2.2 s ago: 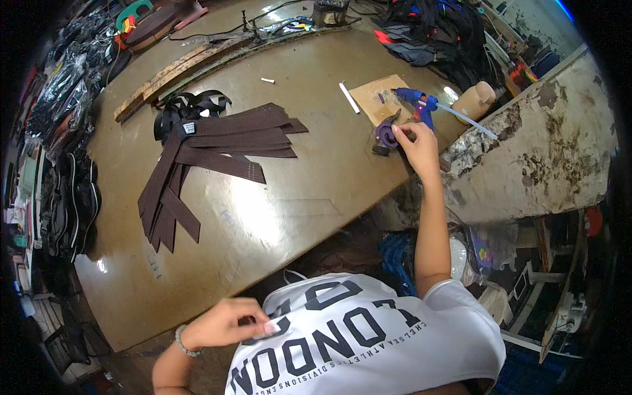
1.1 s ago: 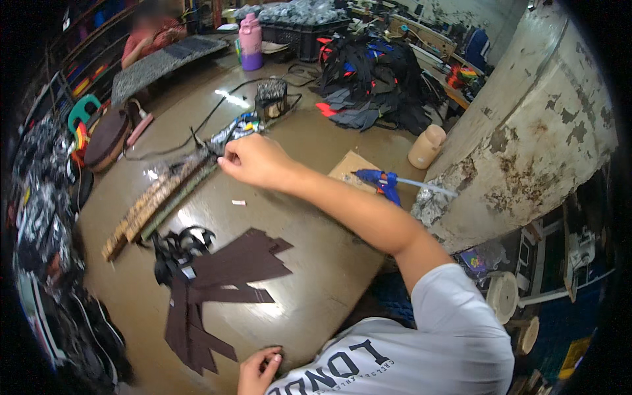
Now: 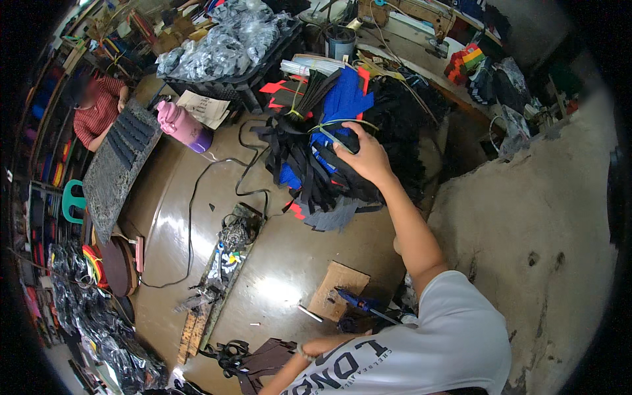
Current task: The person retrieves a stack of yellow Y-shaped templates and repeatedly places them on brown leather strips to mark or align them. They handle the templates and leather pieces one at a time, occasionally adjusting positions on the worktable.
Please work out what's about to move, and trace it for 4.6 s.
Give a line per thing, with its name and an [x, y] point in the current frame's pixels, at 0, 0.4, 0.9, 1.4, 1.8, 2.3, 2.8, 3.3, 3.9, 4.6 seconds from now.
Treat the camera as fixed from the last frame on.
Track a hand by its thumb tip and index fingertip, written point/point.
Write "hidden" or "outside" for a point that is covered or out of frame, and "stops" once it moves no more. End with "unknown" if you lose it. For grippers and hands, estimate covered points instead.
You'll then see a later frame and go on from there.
stack of yellow Y-shaped templates: hidden hidden [374, 71] [374, 71] [374, 71] [374, 71] [374, 71] [374, 71] [371, 64] [293, 235]
right hand: [335, 148]/[347, 126] [335, 85]/[347, 81] [372, 70]/[371, 70] [373, 81]/[389, 81] [382, 78]/[389, 82] [374, 77]/[386, 78] [365, 118]/[365, 111] [389, 93]/[401, 87] [398, 67]/[404, 56] [330, 197]/[319, 178]

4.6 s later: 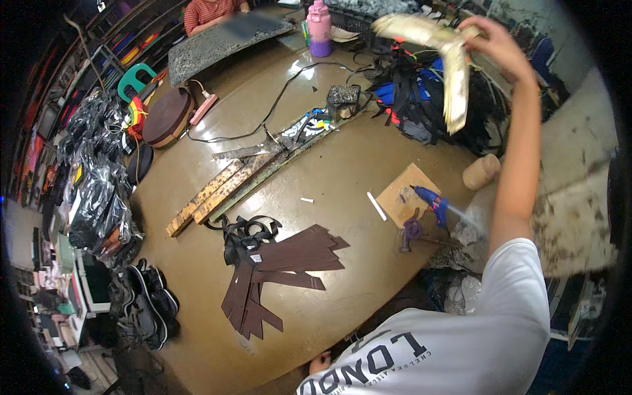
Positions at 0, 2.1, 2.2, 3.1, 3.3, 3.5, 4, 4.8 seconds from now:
stack of yellow Y-shaped templates: [444, 44] [346, 197] [351, 168] [287, 307] [240, 302] [243, 299] [253, 292] [258, 294]
yellow Y-shaped template: hidden hidden hidden [312, 203] [312, 203] [307, 188] [313, 185] [257, 317]
right hand: [465, 39]/[460, 32] [355, 220]/[357, 217] [359, 161]/[361, 148] [286, 270]/[262, 277] [307, 169]/[310, 146] [317, 169]/[320, 157] [318, 165]/[319, 153] [273, 282]/[273, 271]

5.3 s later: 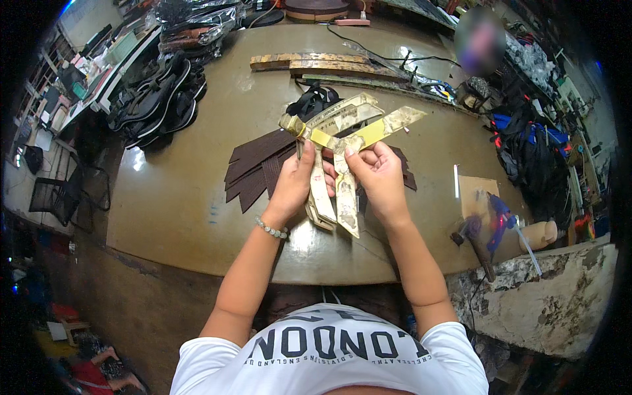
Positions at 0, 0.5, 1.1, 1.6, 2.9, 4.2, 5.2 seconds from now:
stack of yellow Y-shaped templates: [318, 143] [324, 155] [337, 162] [341, 167] [334, 186] [331, 167] [346, 148]
yellow Y-shaped template: [346, 146] [350, 143] [352, 147] [363, 149] hidden hidden hidden
left hand: [306, 139]/[328, 154] [312, 146]/[333, 154] [333, 164]/[338, 160] [341, 177]/[344, 170] [308, 165]/[302, 164] [311, 168]/[296, 187] [333, 173]/[337, 161]
right hand: [346, 150]/[347, 146] [350, 149]/[350, 148] [343, 158]/[345, 157] [359, 154]/[361, 154] [322, 163]/[322, 172] [327, 165]/[332, 167] [341, 169]/[337, 155]

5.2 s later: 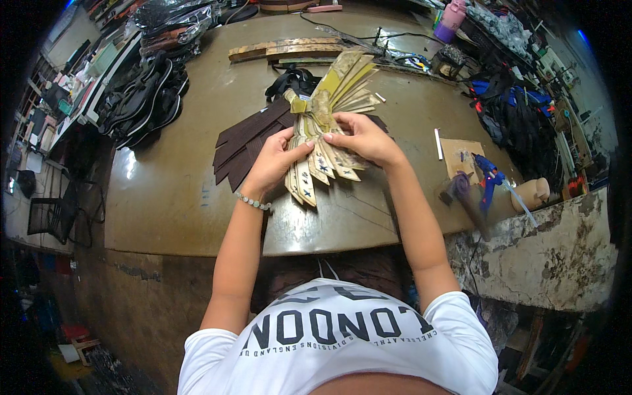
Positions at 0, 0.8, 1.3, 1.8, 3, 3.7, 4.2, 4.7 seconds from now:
stack of yellow Y-shaped templates: [324, 118] [326, 123] [322, 126] [324, 124] [317, 130] [253, 100] [450, 103] [450, 105]
yellow Y-shaped template: hidden hidden hidden hidden [327, 117] [381, 131] stops
long white chalk stick: [438, 143] [438, 143] [438, 143] [438, 143] [438, 143] [430, 126] [464, 135] [424, 103]
left hand: [313, 143]/[317, 133] [320, 148]/[319, 142] [323, 148]/[317, 129] [325, 144]/[316, 127] [310, 136]/[313, 133] [248, 105]/[265, 104] [418, 80]/[412, 78] [267, 205]/[273, 195]
right hand: [322, 139]/[317, 128] [329, 136]/[328, 129] [331, 135]/[328, 127] [335, 134]/[335, 123] [320, 134]/[326, 137] [427, 130]/[432, 129] [458, 137]/[459, 136] [382, 97]/[381, 95]

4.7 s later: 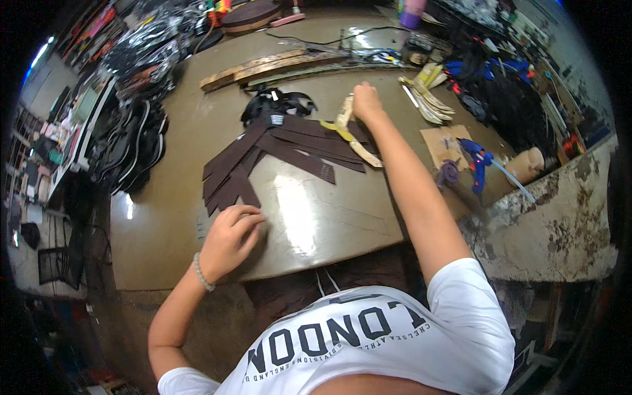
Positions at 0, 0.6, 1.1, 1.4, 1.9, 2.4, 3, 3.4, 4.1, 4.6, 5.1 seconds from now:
yellow Y-shaped template: [343, 128] [343, 128] [326, 130] [345, 143] [306, 230] [288, 193] [295, 195] [289, 195] [290, 186] [289, 188] [292, 182]
brown Y-shaped strap with black loop: hidden hidden hidden [283, 103] [294, 126] [280, 188] [287, 191] stops
short white chalk piece: hidden [349, 97] [341, 105] [400, 130] [338, 234] [320, 195] [328, 199] [319, 199] [312, 202] [363, 203] [364, 219]
left hand: [258, 229]/[262, 219] [331, 314]/[334, 319] [265, 156]/[257, 140] [277, 113]/[271, 97] [277, 149]/[277, 139] [272, 212]/[270, 201] [298, 171]/[294, 154] [279, 201]/[274, 178] [295, 215]/[292, 201] [341, 204]/[299, 178] [346, 210]/[298, 180]
right hand: [357, 98]/[356, 97] [346, 108]/[355, 105] [351, 113]/[346, 109] [384, 151]/[382, 142] [341, 233]/[339, 223] [326, 202]/[323, 191] [321, 203]/[326, 194] [317, 202]/[323, 195] [313, 207]/[319, 197] [370, 199]/[370, 198] [370, 227]/[366, 222]

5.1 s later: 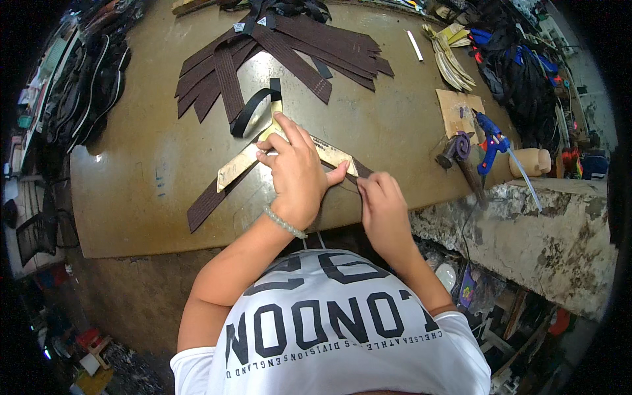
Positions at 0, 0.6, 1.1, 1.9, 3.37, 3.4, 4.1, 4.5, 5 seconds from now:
yellow Y-shaped template: [276, 131] [276, 133] [277, 134] [286, 133] [284, 128] [285, 128] [277, 129] [304, 120] [344, 128]
brown Y-shaped strap with black loop: [274, 136] [274, 136] [274, 136] [274, 136] [274, 136] [274, 136] [265, 149] [281, 146] [101, 179]
short white chalk piece: [358, 180] [356, 159] [366, 147] [289, 98] [226, 166] [226, 166] [306, 127] [334, 145] [376, 121]
left hand: [336, 164]/[282, 123] [342, 171]/[283, 121] [344, 170]/[288, 123] [347, 173]/[296, 130] [289, 195]/[265, 166] [289, 197]/[267, 166] [272, 174]/[249, 151] [252, 162]/[240, 145] [110, 198]/[109, 194]
right hand: [364, 190]/[360, 184] [363, 167]/[360, 158] [368, 155]/[367, 146] [297, 101]/[289, 93] [228, 163]/[229, 157] [230, 165]/[229, 158] [293, 138]/[311, 126] [330, 146]/[339, 143] [371, 126]/[379, 121]

